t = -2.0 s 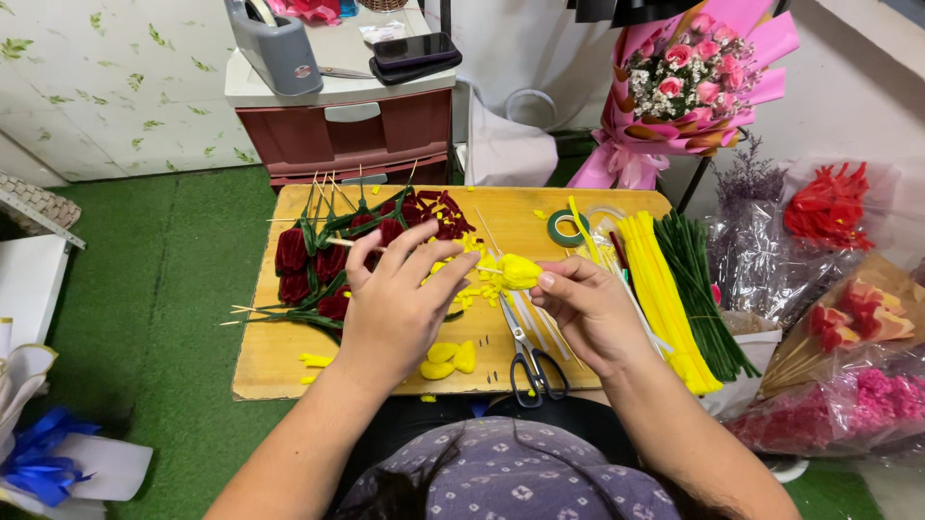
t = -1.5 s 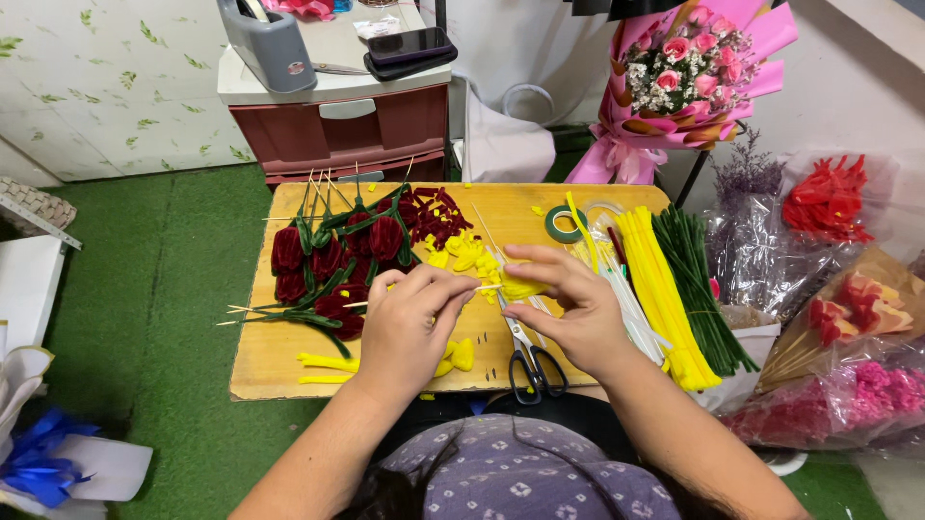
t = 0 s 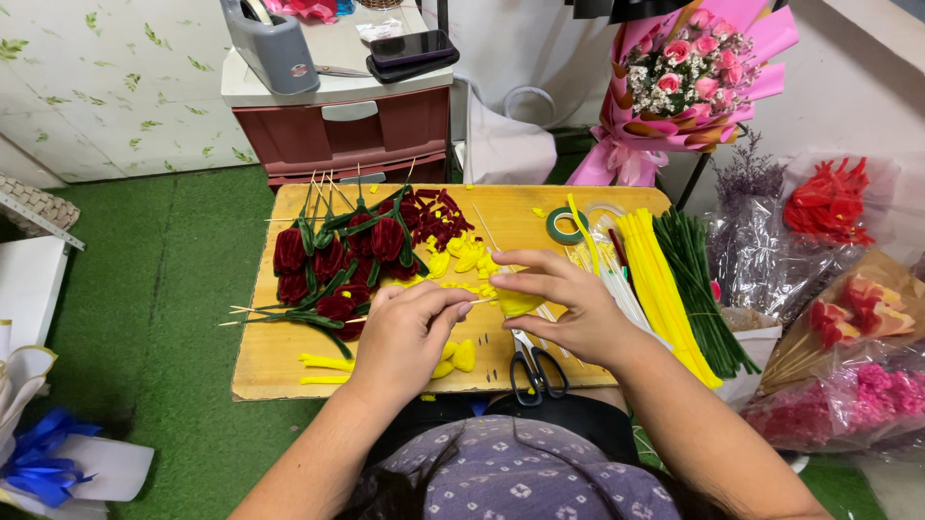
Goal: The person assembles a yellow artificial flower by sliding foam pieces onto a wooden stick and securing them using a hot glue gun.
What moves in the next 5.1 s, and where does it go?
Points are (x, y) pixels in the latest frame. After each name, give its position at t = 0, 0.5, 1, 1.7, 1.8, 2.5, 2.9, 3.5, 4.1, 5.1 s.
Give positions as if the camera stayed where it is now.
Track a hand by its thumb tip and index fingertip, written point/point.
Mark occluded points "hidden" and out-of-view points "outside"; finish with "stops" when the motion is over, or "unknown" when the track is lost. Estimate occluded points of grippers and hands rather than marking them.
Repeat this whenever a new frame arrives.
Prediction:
yellow artificial flower on a wooden stick: (517, 298) (517, 302) (504, 293) (431, 330) (441, 340) (480, 361) (493, 371) (512, 375) (530, 372) (519, 378)
left hand: (464, 307)/(474, 302) (466, 307)/(476, 304) (447, 302)/(460, 299) (399, 328)/(414, 328) (412, 329)/(427, 330) (443, 374)/(464, 317) (480, 394)/(494, 349) (499, 392)/(521, 350) (508, 391)/(532, 350) (513, 394)/(514, 350)
right hand: (502, 320)/(493, 280) (504, 318)/(496, 298) (509, 348)/(522, 232) (451, 358)/(456, 297) (454, 376)/(459, 311) (497, 394)/(507, 361) (518, 396)/(524, 368) (543, 397)/(539, 371) (558, 396)/(564, 365) (536, 409)/(554, 369)

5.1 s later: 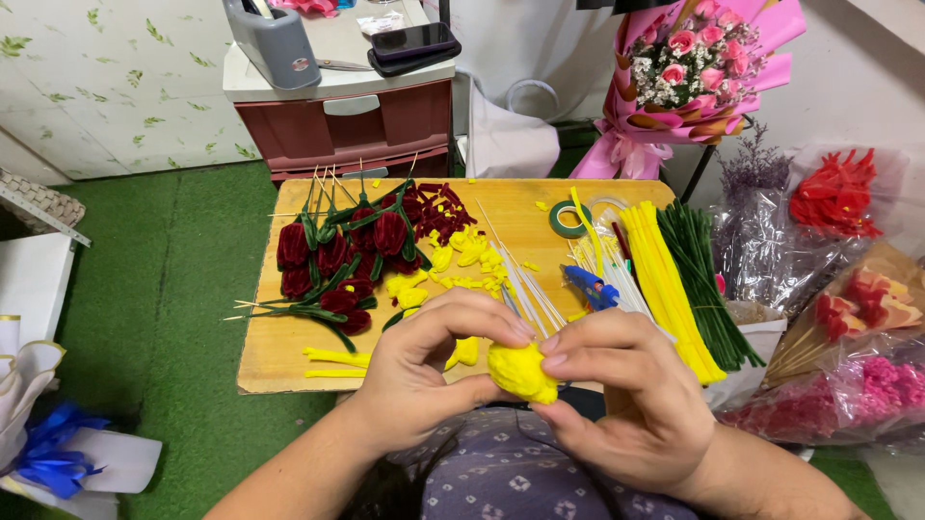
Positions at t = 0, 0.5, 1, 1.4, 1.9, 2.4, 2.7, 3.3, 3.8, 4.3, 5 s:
yellow artificial flower on a wooden stick: (522, 371) (528, 373) (528, 350) (540, 338) (550, 310) (515, 309) (529, 313) (529, 324) (530, 327) (544, 342) (546, 355)
left hand: (516, 387)/(516, 342) (520, 390)/(522, 341) (504, 365)/(530, 315) (528, 356)/(559, 306) (532, 363)/(514, 263) (536, 327)/(537, 292) (543, 328)/(544, 299) (543, 329)/(548, 313) (551, 336)/(550, 313) (567, 370)/(564, 325) (565, 370)/(566, 345)
right hand: (539, 402)/(557, 362) (542, 405)/(568, 362) (547, 381)/(556, 345) (560, 355)/(563, 337) (573, 326)/(577, 300) (555, 307)/(565, 290) (558, 323)/(547, 293) (568, 332)/(551, 320) (570, 328)/(554, 322) (603, 341)/(580, 341) (604, 356)/(577, 356)

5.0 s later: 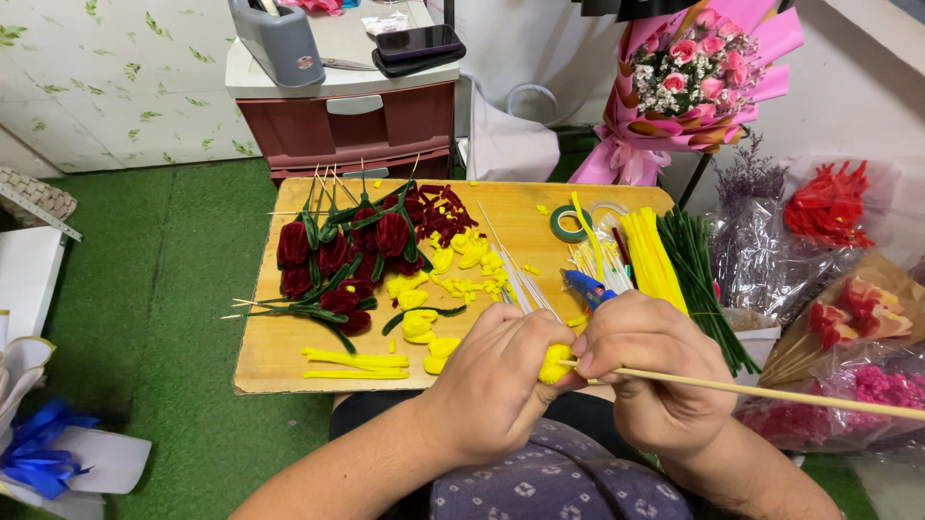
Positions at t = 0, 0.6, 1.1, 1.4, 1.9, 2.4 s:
yellow artificial flower on a wooden stick: (555, 363) (554, 374) (563, 387) (566, 391) (563, 369) (525, 320)
left hand: (572, 377)/(573, 352) (563, 399)/(580, 358) (576, 409)/(581, 376) (588, 424)/(583, 371) (584, 415)/(582, 349) (530, 347)/(522, 293)
right hand: (616, 365)/(587, 364) (621, 358)/(592, 373) (626, 385)/(598, 396) (632, 385)/(599, 390) (630, 359)/(600, 355) (559, 282)/(548, 283)

